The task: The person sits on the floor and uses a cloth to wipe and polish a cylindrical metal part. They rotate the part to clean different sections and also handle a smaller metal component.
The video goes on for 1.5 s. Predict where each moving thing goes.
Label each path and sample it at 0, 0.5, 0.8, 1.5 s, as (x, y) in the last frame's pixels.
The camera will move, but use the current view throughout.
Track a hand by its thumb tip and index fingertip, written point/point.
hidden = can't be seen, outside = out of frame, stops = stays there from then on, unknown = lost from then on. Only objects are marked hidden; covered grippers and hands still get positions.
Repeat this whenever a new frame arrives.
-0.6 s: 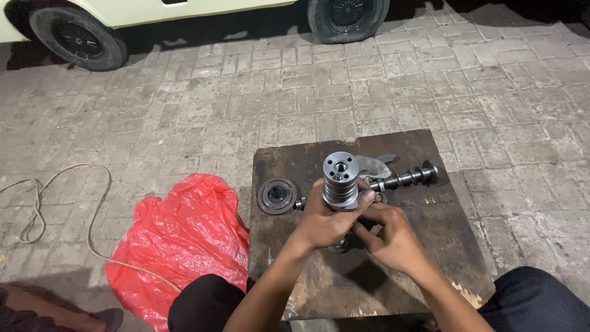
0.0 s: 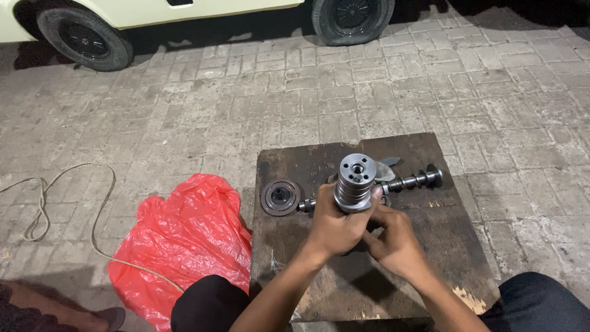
steel camshaft with drilled cylindrical end: (353, 197) (344, 195) (358, 183) (358, 197)
left hand: (382, 195)/(381, 197) (369, 188)/(369, 193) (369, 198)/(373, 194) (386, 206)/(380, 186)

